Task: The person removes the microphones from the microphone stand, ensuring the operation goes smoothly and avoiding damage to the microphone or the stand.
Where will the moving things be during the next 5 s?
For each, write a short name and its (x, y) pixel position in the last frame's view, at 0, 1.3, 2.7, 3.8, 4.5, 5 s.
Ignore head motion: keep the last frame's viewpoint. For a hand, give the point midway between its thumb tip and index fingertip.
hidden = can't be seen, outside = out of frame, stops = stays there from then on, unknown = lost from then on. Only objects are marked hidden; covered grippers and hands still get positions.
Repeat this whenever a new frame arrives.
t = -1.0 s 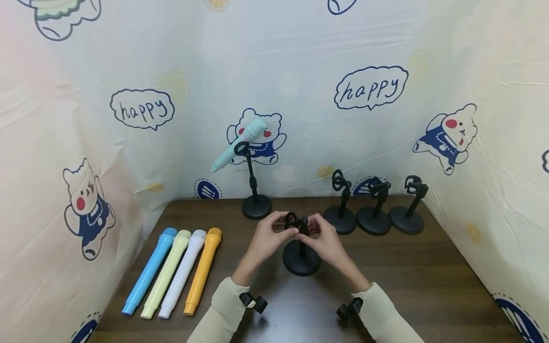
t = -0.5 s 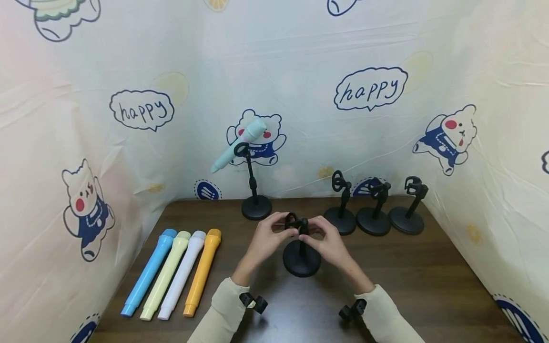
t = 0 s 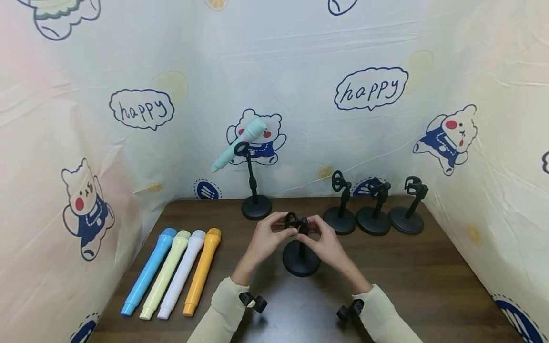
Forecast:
black microphone stand: (302, 245) (302, 245) (307, 243) (343, 240) (375, 238) (396, 236)
left hand: (288, 223) (288, 224) (291, 221) (251, 186) (222, 153) (223, 145)
right hand: (292, 230) (294, 234) (299, 228) (341, 222) (378, 221) (403, 219)

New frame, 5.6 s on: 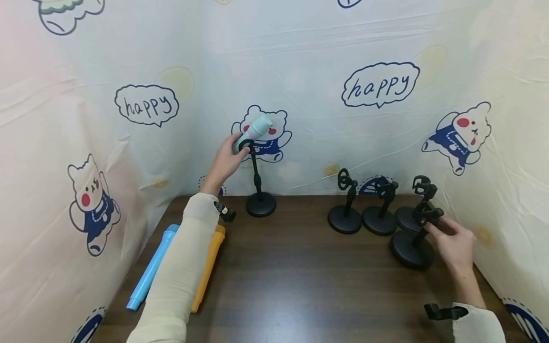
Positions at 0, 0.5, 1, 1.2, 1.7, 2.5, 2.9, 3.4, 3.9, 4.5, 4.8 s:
black microphone stand: (257, 181) (257, 181) (256, 182) (257, 182) (257, 183) (260, 186) (262, 190) (271, 195) (288, 210) (307, 224) (308, 226)
pale turquoise microphone: (245, 139) (244, 139) (245, 140) (244, 140) (245, 141) (245, 143) (250, 145) (261, 149) (284, 162) (305, 178) (308, 181)
left hand: (236, 139) (237, 141) (238, 141) (239, 141) (239, 142) (240, 143) (243, 146) (252, 151) (274, 163) (295, 178) (298, 182)
right hand: (424, 220) (424, 219) (422, 218) (421, 220) (421, 222) (434, 214) (411, 212) (366, 212) (320, 219) (297, 218) (296, 226)

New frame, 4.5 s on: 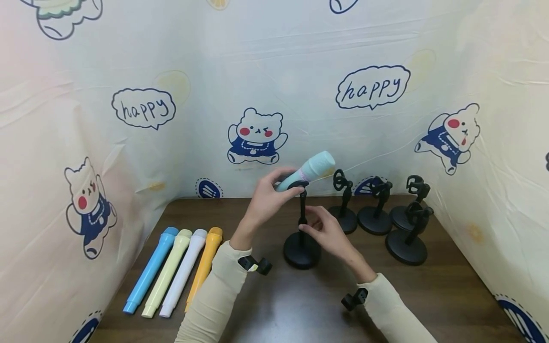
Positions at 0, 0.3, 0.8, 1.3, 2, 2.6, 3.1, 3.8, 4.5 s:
pale turquoise microphone: (300, 178) (303, 181) (302, 180) (293, 184) (287, 191) (289, 191) (289, 192) (289, 190) (287, 180)
left hand: (291, 179) (294, 182) (293, 182) (286, 186) (285, 192) (282, 181) (285, 176) (284, 173) (282, 163)

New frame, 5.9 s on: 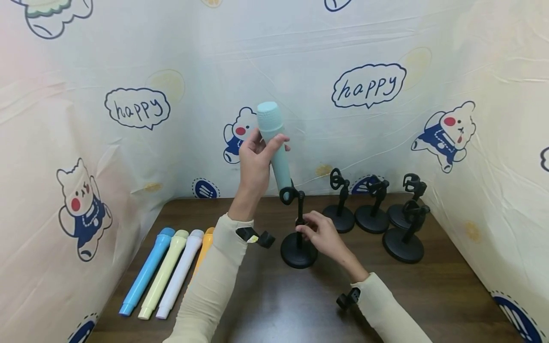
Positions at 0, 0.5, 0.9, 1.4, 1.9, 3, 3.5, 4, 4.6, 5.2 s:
pale turquoise microphone: (277, 151) (263, 137) (248, 139) (242, 155) (233, 183) (225, 238) (223, 255) (224, 262) stops
left hand: (271, 129) (255, 114) (238, 113) (237, 128) (229, 156) (225, 214) (221, 235) (220, 240) (221, 239) (234, 230)

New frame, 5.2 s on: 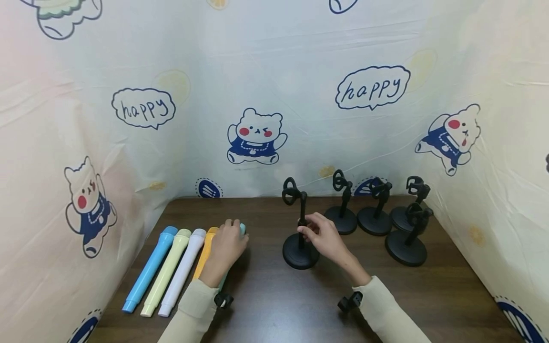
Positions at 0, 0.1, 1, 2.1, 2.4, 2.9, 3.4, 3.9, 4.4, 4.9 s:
left hand: (237, 230) (244, 227) (282, 188) stops

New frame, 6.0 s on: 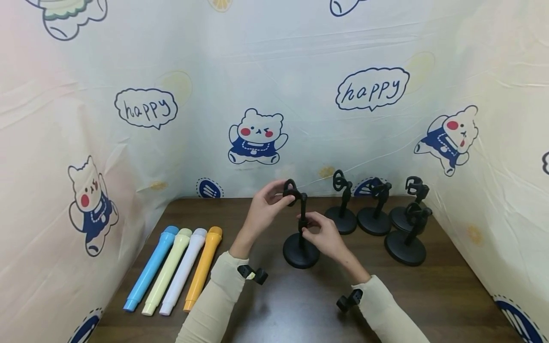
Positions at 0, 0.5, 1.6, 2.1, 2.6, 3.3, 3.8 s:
left hand: (284, 190) (284, 199) (284, 208) stops

